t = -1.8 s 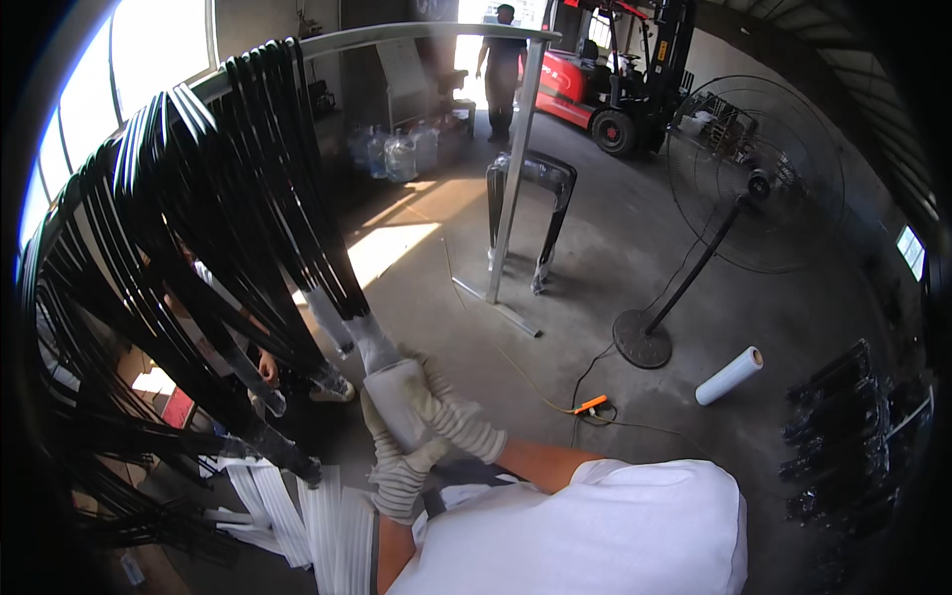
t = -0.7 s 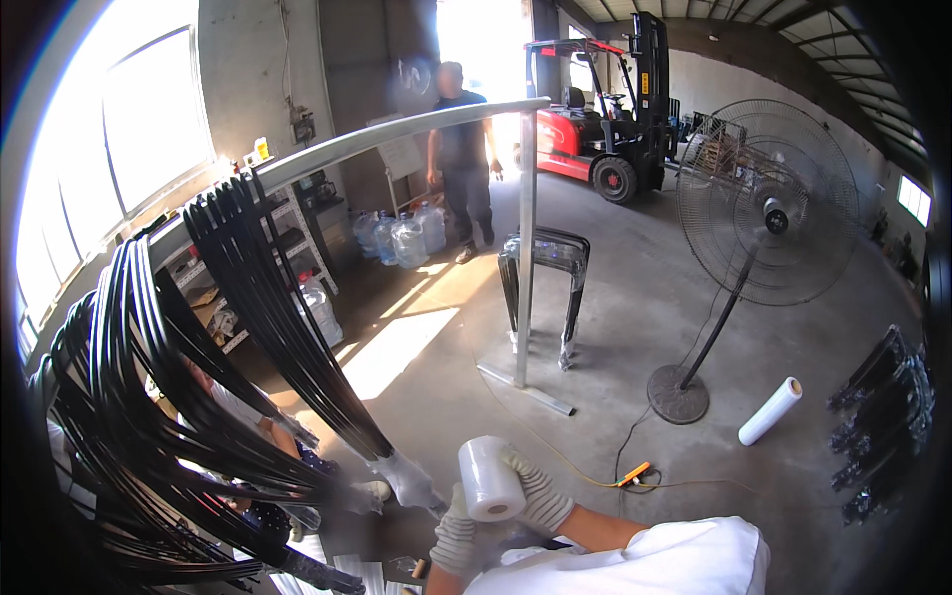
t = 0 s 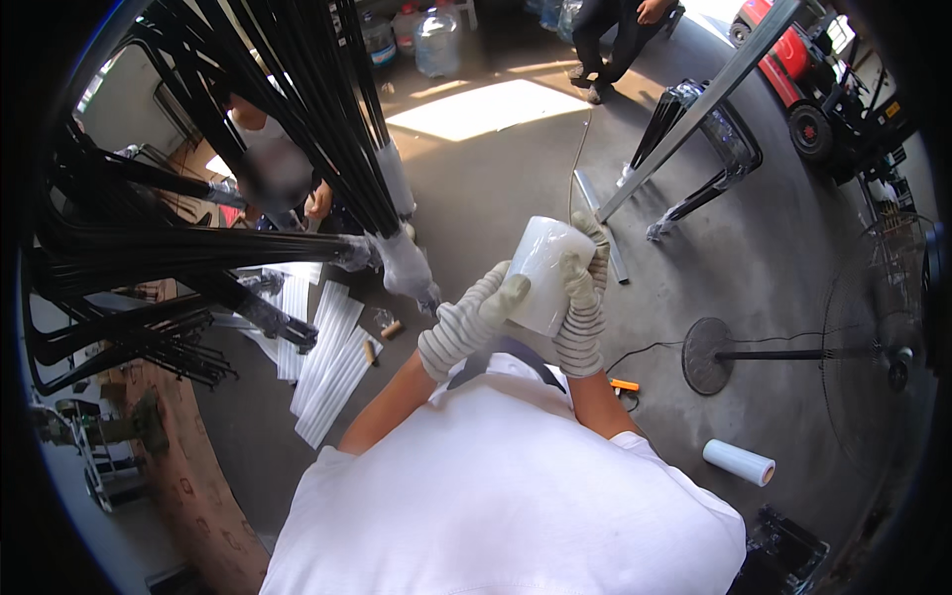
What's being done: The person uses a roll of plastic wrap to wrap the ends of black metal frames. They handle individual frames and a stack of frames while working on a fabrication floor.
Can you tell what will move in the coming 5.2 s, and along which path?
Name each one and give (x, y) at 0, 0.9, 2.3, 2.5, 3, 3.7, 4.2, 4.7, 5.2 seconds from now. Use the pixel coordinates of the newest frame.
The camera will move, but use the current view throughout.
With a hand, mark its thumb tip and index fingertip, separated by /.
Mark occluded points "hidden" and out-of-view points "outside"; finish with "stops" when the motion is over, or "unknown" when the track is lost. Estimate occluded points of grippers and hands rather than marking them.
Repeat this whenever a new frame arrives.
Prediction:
small roll of clear plastic wrap: (546, 275) (555, 292) (518, 284) (497, 265) (451, 235) (328, 171) (452, 183) (530, 257) (529, 283)
left hand: (523, 276)/(535, 271) (522, 304)/(526, 308) (357, 220)/(363, 214) (352, 193)/(348, 186) (324, 151)/(330, 153) (344, 252)/(358, 246) (344, 276)/(352, 270) (470, 287)/(477, 280) (481, 266)/(477, 276)
right hand: (573, 256)/(582, 223) (588, 257)/(536, 255) (547, 243)/(499, 247) (526, 225)/(483, 227) (468, 196)/(438, 194) (310, 150)/(318, 133) (470, 160)/(425, 165) (558, 234)/(497, 243) (548, 259)/(493, 258)

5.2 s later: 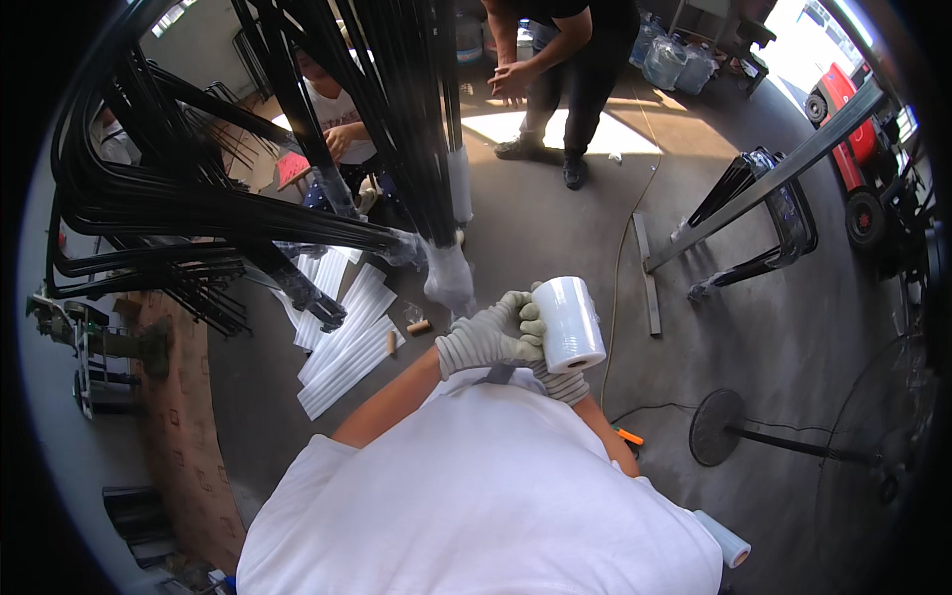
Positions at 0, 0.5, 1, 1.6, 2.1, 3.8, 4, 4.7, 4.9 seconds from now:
small roll of clear plastic wrap: (568, 323) (569, 336) (566, 326) (579, 325) (567, 341) (502, 343) (496, 299) (477, 291) (479, 288)
bundle of black frames with white foam-wrapped ends: (409, 134) (409, 134) (409, 134) (409, 134) (409, 134) (409, 134) (434, 113) (361, 150) (364, 150)
bundle of black frames with clear plastic-wrapped ends: (231, 216) (231, 216) (231, 216) (231, 216) (231, 216) (257, 242) (272, 212) (265, 231) (261, 229)
left hand: (525, 295)/(520, 305) (509, 315)/(506, 311) (487, 320)/(485, 323) (467, 279)/(471, 285) (405, 283)/(404, 279) (408, 245)/(411, 232) (414, 225)/(422, 229) (418, 224)/(415, 220) (420, 218)/(415, 216)
right hand: (593, 302)/(539, 290) (592, 301)/(533, 296) (587, 294)/(528, 289) (602, 295)/(551, 289) (593, 309)/(543, 301) (527, 299)/(485, 300) (520, 269)/(489, 248) (466, 265)/(444, 238) (469, 260)/(447, 232)

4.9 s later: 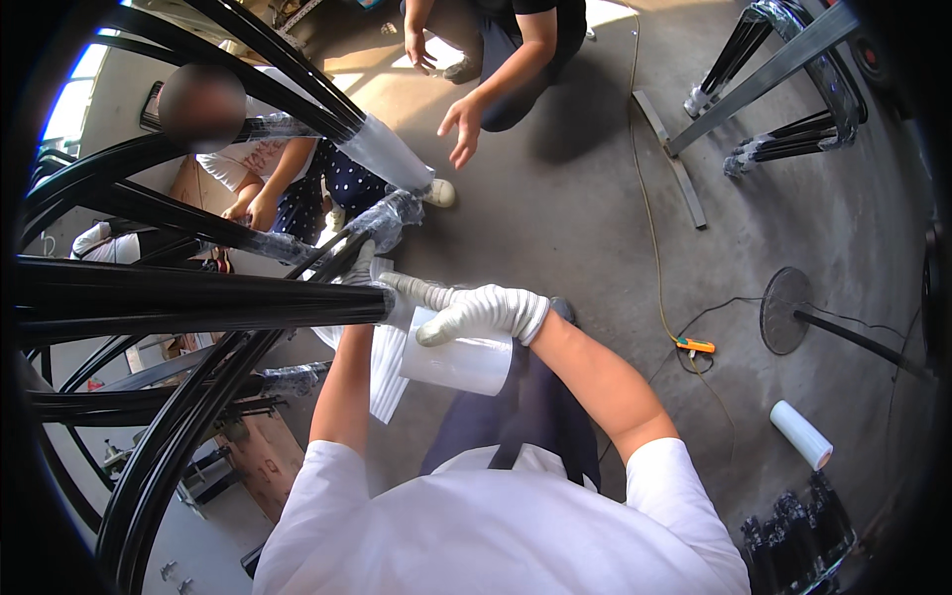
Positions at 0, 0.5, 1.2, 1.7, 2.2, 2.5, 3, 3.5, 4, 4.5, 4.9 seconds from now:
small roll of clear plastic wrap: (457, 356) (469, 361) (481, 401) (430, 341) (454, 313) (455, 309) (459, 300) stops
bundle of black frames with white foam-wrapped ends: (216, 297) (220, 287) (212, 269) (203, 309) (211, 262) (215, 256) (218, 224) (177, 222) (178, 219) (176, 221) (170, 228)
bundle of black frames with clear plastic-wrapped ends: (216, 379) (243, 418) (211, 370) (211, 403) (203, 353) (202, 358) (200, 341) (206, 338) (200, 336) (197, 345) (196, 349)
left hand: (369, 243)/(365, 238) (401, 321)/(399, 305) (357, 253)/(357, 246) (358, 228)/(358, 223) (387, 228)/(383, 199) (379, 183)/(370, 181) stops
right hand: (423, 339)/(391, 285) (442, 346)/(409, 274) (454, 402)/(408, 332) (406, 304)/(388, 252) (424, 295)/(390, 247) (434, 260)/(399, 234) (435, 279)/(414, 214) (426, 278)/(402, 216) (428, 264)/(399, 213) stops

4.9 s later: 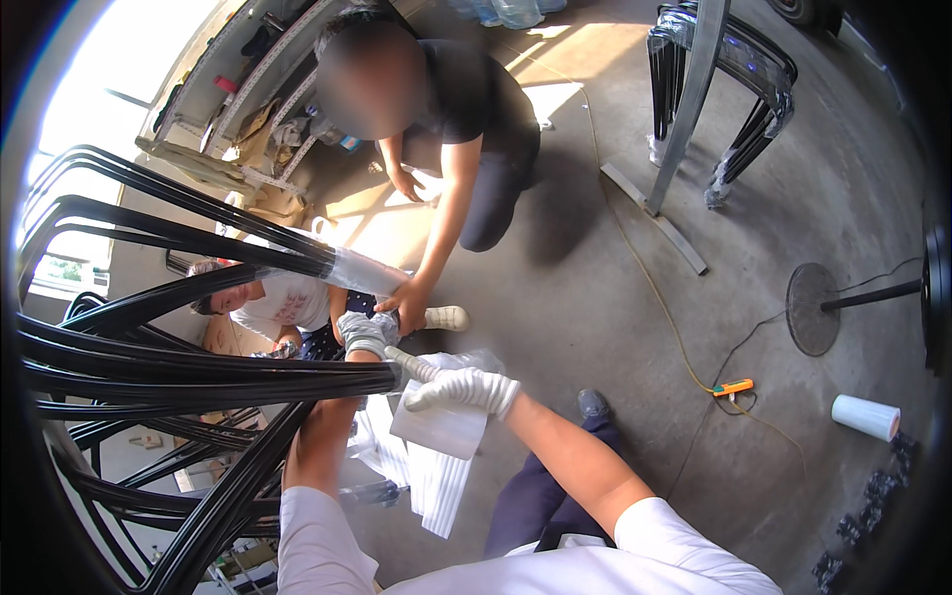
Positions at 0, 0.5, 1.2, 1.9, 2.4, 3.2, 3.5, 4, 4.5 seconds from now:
small roll of clear plastic wrap: (439, 419) (440, 424) (441, 425) (442, 423) (472, 436) (463, 453) (508, 467) (570, 419) (563, 432)
bundle of black frames with white foam-wrapped ends: (216, 379) (222, 378) (218, 372) (235, 374) (257, 389) (251, 386) (219, 388) stops
left hand: (389, 323)/(382, 323) (391, 318)/(380, 317) (394, 325)/(383, 325) (395, 311)/(392, 307) (367, 396)/(373, 376) (425, 409)/(412, 388) (479, 453)/(482, 435) (559, 445)/(549, 428) (412, 407)/(413, 403)
right hand: (411, 400)/(391, 355) (413, 409)/(393, 360) (416, 410)/(396, 355) (416, 405)/(395, 356) (446, 425)/(424, 371) (436, 451)/(410, 382) (494, 440)/(471, 409) (577, 376)/(562, 386) (567, 391)/(548, 406)

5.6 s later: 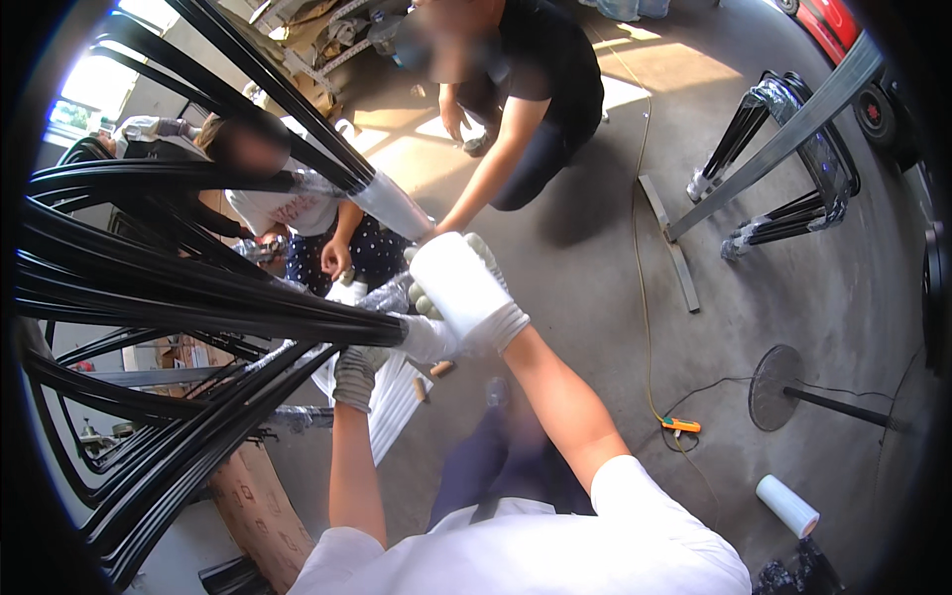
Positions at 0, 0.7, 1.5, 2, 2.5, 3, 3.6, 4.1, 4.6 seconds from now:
small roll of clear plastic wrap: (458, 284) (440, 284) (441, 351) (502, 358) (606, 434) (707, 343) (652, 102) (688, 59) (730, 293)
bundle of black frames with clear plastic-wrapped ends: (238, 409) (226, 418) (182, 458) stops
left hand: (361, 332)/(375, 323) (363, 345)/(374, 331) (384, 422)/(335, 359) (423, 400)/(414, 354) (596, 422)/(616, 387) (739, 341)/(745, 300) (625, 12)/(636, 21) outside unknown
right hand: (472, 241)/(420, 257) (486, 210)/(399, 230) (467, 286)/(419, 288) (535, 314)/(490, 316) (623, 372)/(589, 363) (717, 301)/(678, 284) (652, 77)/(602, 103) (689, 7)/(623, 38) (767, 244)/(713, 243)

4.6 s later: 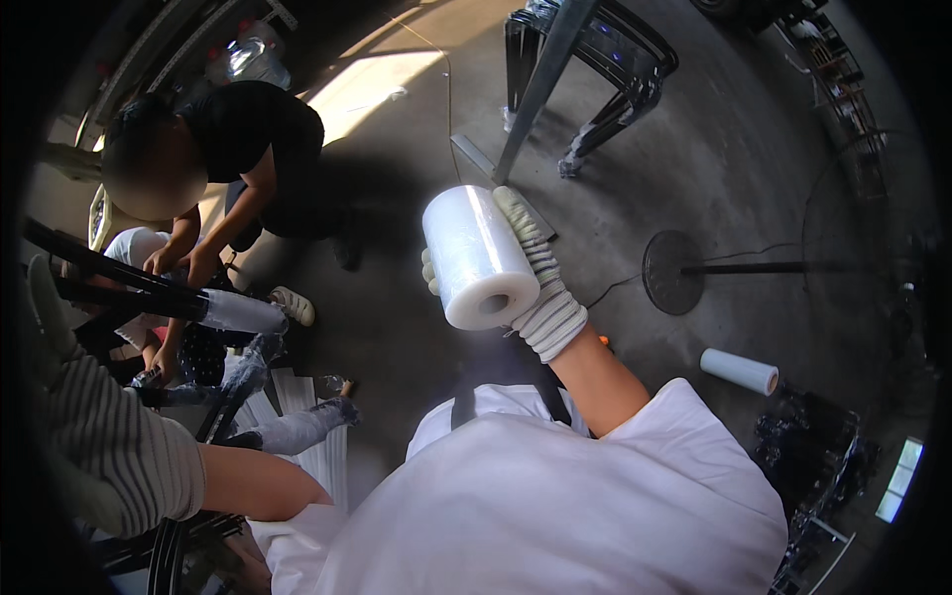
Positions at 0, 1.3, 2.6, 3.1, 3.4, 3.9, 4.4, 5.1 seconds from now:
small roll of clear plastic wrap: (479, 257) (303, 535) (363, 577) (377, 565) (412, 535) (506, 460) (492, 431) (472, 471)
bundle of black frames with white foam-wrapped ends: (201, 443) (167, 405) (148, 474) stops
right hand: (510, 188)/(442, 217) (251, 392)/(244, 381) (353, 581)/(351, 558) (371, 565)/(354, 547) (418, 528)/(383, 515) (521, 414)/(464, 467) (521, 430)/(483, 419) (496, 470)/(455, 440)

